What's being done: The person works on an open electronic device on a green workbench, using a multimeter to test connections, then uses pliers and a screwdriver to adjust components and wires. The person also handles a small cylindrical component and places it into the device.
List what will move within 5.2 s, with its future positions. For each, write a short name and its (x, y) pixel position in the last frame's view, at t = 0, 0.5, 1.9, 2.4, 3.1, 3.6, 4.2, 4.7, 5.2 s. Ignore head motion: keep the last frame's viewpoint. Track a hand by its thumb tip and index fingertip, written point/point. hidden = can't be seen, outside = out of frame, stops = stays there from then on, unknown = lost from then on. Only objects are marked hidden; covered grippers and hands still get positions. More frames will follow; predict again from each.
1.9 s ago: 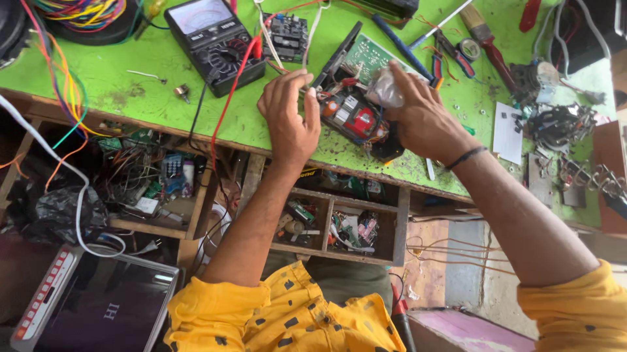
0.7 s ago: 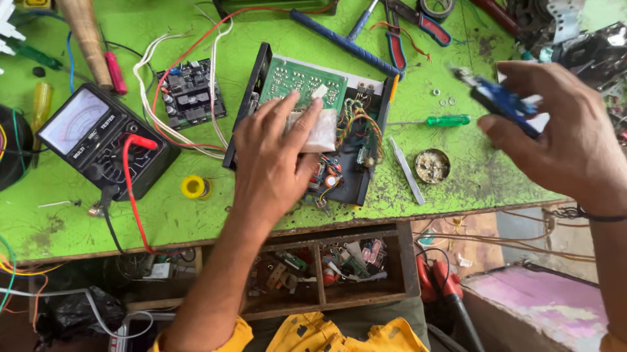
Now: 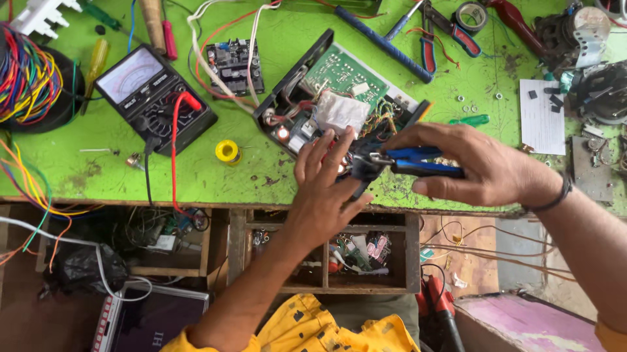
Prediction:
open black electronic device with circuit boards: (338, 110) (345, 115) (323, 124) stops
blue-handled cutting pliers: (411, 161) (422, 107) (355, 168) (351, 169) stops
left hand: (373, 200)/(356, 189) (348, 167)/(354, 129) (345, 170)/(331, 103) (338, 167)/(343, 125) (336, 169)/(344, 130) stops
right hand: (410, 196)/(386, 152) (429, 138)/(420, 86) (372, 181)/(355, 144) (371, 181)/(359, 146) (370, 181)/(357, 144) (369, 181)/(358, 143) (366, 176)/(358, 138) (364, 179)/(366, 149) (361, 179)/(367, 153)

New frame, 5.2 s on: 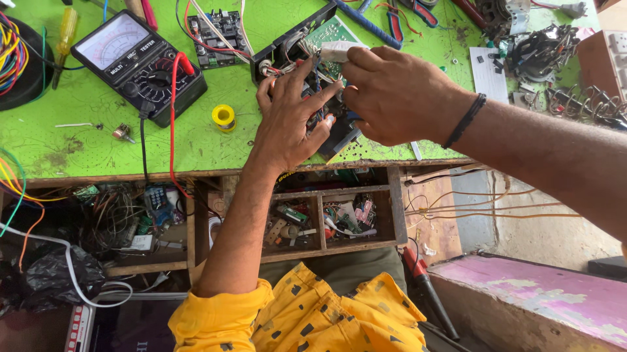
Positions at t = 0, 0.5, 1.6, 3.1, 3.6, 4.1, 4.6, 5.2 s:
left hand: (330, 123)/(339, 85) (329, 124)/(338, 93) (324, 125)/(336, 96) (323, 127)/(329, 100) (324, 126)/(328, 102) stops
right hand: (359, 123)/(363, 99) (355, 123)/(354, 97) (354, 119)/(370, 112) (354, 132)/(368, 118) (351, 128)/(363, 118) stops

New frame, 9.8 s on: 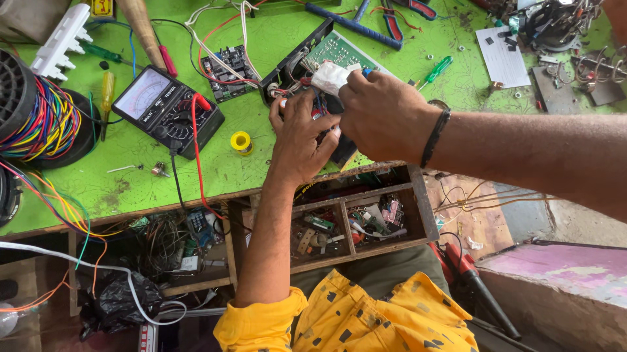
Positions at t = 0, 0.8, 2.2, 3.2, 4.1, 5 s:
open black electronic device with circuit boards: (323, 90) (324, 88) (343, 86) (339, 90) (338, 86) (340, 86)
left hand: (338, 135)/(338, 120) (337, 134)/(333, 123) (329, 152)/(313, 136) (344, 148)/(346, 135) (357, 141)/(356, 129) (360, 138)/(361, 127)
right hand: (360, 133)/(373, 122) (358, 134)/(370, 124) (458, 89)/(472, 91) (422, 113)/(417, 102) (395, 145)/(389, 129) (388, 150)/(386, 131)

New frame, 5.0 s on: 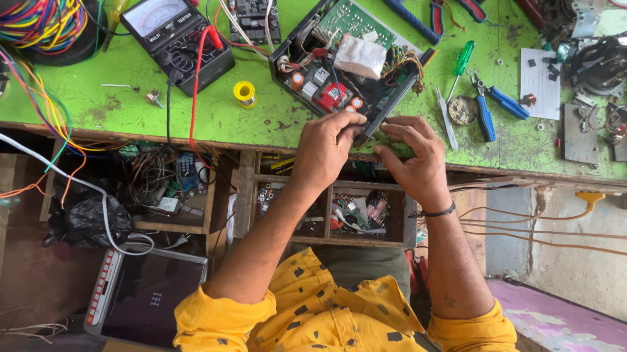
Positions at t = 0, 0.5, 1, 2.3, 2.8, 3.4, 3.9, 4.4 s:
left hand: (356, 127)/(360, 116) (362, 144)/(365, 120) stops
right hand: (381, 147)/(384, 128) (379, 150)/(382, 127) (376, 147)/(379, 136) (465, 73)/(468, 68) (482, 60)/(485, 59) (472, 66)/(479, 63) (464, 86)/(461, 81) (455, 93)/(451, 88)

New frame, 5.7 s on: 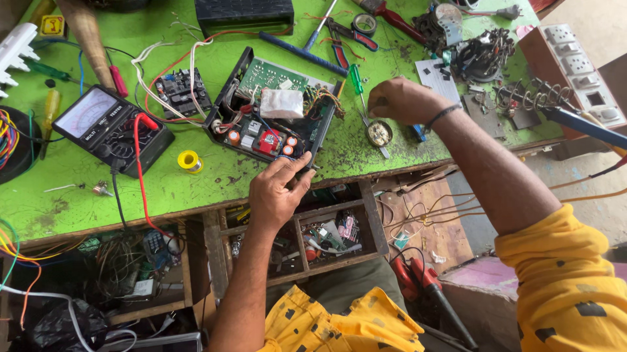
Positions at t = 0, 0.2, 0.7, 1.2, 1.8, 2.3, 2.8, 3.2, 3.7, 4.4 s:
right hand: (370, 116)/(373, 111) (372, 116)/(378, 113) (382, 72)/(383, 70) (370, 77)/(367, 77) (329, 169)/(321, 163) (328, 169)/(326, 166) (320, 172)/(322, 164) stops

